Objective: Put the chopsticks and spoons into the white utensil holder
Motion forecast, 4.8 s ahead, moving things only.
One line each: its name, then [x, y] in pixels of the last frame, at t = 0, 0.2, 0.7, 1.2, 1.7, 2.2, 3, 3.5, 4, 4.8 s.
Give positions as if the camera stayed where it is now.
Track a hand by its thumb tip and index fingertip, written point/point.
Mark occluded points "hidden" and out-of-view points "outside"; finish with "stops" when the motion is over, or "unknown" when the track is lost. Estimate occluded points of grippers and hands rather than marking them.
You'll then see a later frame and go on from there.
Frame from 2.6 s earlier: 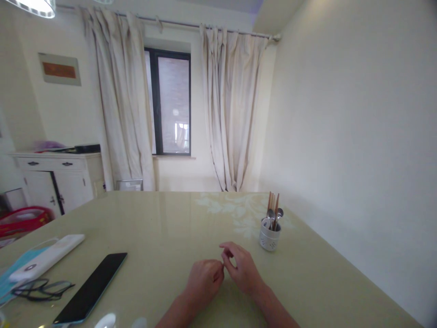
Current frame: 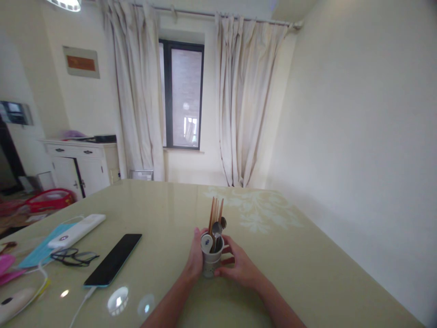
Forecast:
white utensil holder: [212, 258] [213, 258] [204, 252] [199, 251] [203, 249] stops
bunch of wooden chopsticks: [214, 219] [216, 218] [207, 216] [206, 217] [207, 212] [203, 200] [181, 240] [162, 202] [175, 226] [176, 234]
large metal spoon: [216, 231] [218, 232] [210, 228] stops
slim metal spoon: [223, 224] [224, 224] [215, 220] [211, 219] [217, 218] stops
white ceramic soup spoon: [207, 243] [208, 243] [200, 241] [195, 239] [201, 237] [205, 235] stops
left hand: [198, 226]/[215, 231] [200, 227]/[215, 232] [201, 214]/[206, 214] [213, 211]/[213, 209] [214, 206]/[212, 206] [203, 180]/[200, 183] [192, 231]/[192, 228] [160, 182]/[164, 195] [182, 208]/[181, 209] [190, 227]/[186, 228]
right hand: [214, 275]/[216, 237] [214, 275]/[215, 239] [206, 265]/[206, 240] [199, 276]/[201, 246] [196, 259]/[202, 238] stops

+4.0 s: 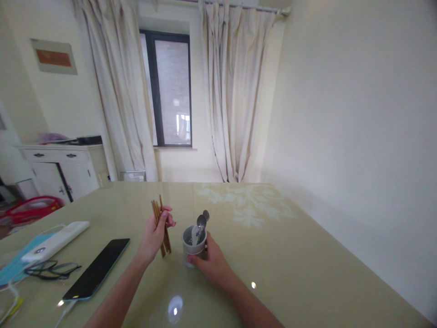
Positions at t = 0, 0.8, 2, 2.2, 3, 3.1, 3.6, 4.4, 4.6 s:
bunch of wooden chopsticks: [162, 228] [166, 234] [171, 226] [172, 226] [172, 226] [173, 226] [172, 224] [158, 238] [158, 238]
large metal spoon: [201, 224] [202, 224] [204, 223] [204, 224] [204, 225] [204, 224] [204, 224] [151, 222] [159, 220]
left hand: [169, 208]/[170, 209] [182, 227]/[178, 228] [175, 237]/[179, 226] [176, 238]/[179, 224] [176, 239]/[181, 226] [175, 240]/[180, 226] [179, 234]/[184, 222] [151, 210]/[151, 214] [159, 216]/[160, 221]

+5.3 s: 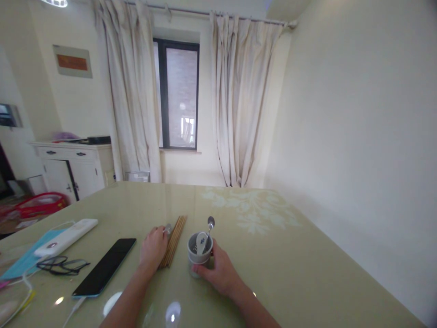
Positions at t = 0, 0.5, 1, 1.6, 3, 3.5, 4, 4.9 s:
white utensil holder: [200, 254] [200, 256] [199, 256] [200, 255] [201, 255] [201, 255] [204, 250] [185, 233]
large metal spoon: [167, 231] [156, 244] stops
slim metal spoon: [210, 227] [209, 224] [152, 223] [162, 238] [151, 256] stops
white ceramic soup spoon: [201, 242] [201, 245] [200, 243] [201, 243] [153, 232] [162, 232] [159, 236] [159, 236]
left hand: [166, 230]/[168, 231] [212, 227]/[211, 228] [158, 209]/[157, 212] [164, 228]/[164, 234] [160, 219]/[159, 219] [164, 225]/[164, 228] [184, 226]/[188, 219] [229, 279]/[233, 267]

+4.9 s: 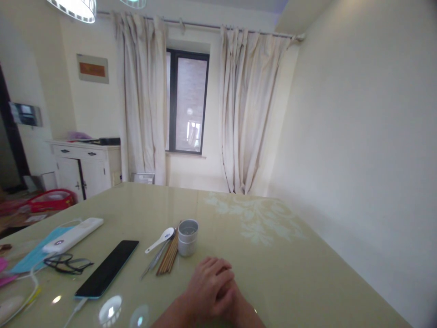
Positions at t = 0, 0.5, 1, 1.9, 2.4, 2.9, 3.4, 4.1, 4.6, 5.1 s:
left hand: [230, 290]/[235, 277] [227, 287]/[232, 278] [226, 287]/[232, 273] [224, 279]/[230, 270] [223, 277]/[229, 268] [221, 271]/[229, 268] [219, 268]/[229, 268] [221, 270]/[228, 269] [191, 236]/[175, 219] [198, 246]/[189, 227]

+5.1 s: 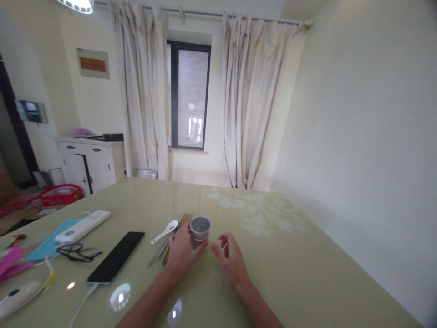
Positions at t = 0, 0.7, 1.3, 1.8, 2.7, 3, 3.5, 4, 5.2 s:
white utensil holder: [199, 232] [224, 261] [228, 272] stops
wooden chopstick: hidden hidden [212, 224] [242, 225] [232, 244] [229, 244] stops
wooden chopstick: hidden hidden hidden hidden hidden hidden [194, 236] [238, 229] [229, 244]
left hand: [202, 238]/[193, 220] [180, 236]/[180, 238] [199, 234]/[200, 241] [205, 238]/[210, 229] [211, 239]/[218, 250] [180, 237]/[181, 235] [186, 241]/[186, 243] [204, 236]/[205, 240] [201, 237]/[202, 243]
right hand: [213, 243]/[217, 241] [223, 277]/[220, 244] [237, 232]/[225, 229] [248, 223]/[241, 223] [227, 238]/[228, 247] [227, 238]/[224, 247] [240, 225]/[224, 244] [244, 223]/[239, 228] [236, 228]/[229, 242]

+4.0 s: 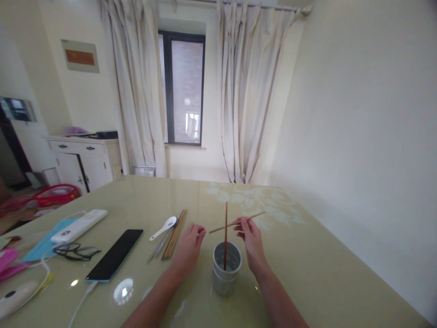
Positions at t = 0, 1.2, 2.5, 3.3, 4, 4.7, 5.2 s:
wooden chopstick: [237, 222] [228, 237] [228, 237] hidden hidden hidden hidden
wooden chopstick: hidden [209, 223] [231, 236] hidden hidden hidden hidden
wooden chopstick: hidden hidden [201, 228] [218, 225] [260, 221] [230, 236] hidden
wooden chopstick: hidden hidden hidden hidden hidden [184, 229] [220, 231]
left hand: [203, 231]/[204, 235] [200, 231]/[201, 238] [194, 232]/[191, 239] [206, 234]/[208, 238] [173, 231]/[174, 231] [178, 234]/[179, 237] [210, 238]/[212, 241]
right hand: [242, 217]/[238, 221] [234, 222]/[228, 236] [232, 226]/[228, 238] [231, 224]/[228, 234] [270, 214]/[267, 215] [232, 226]/[231, 233] [225, 231]/[222, 236]

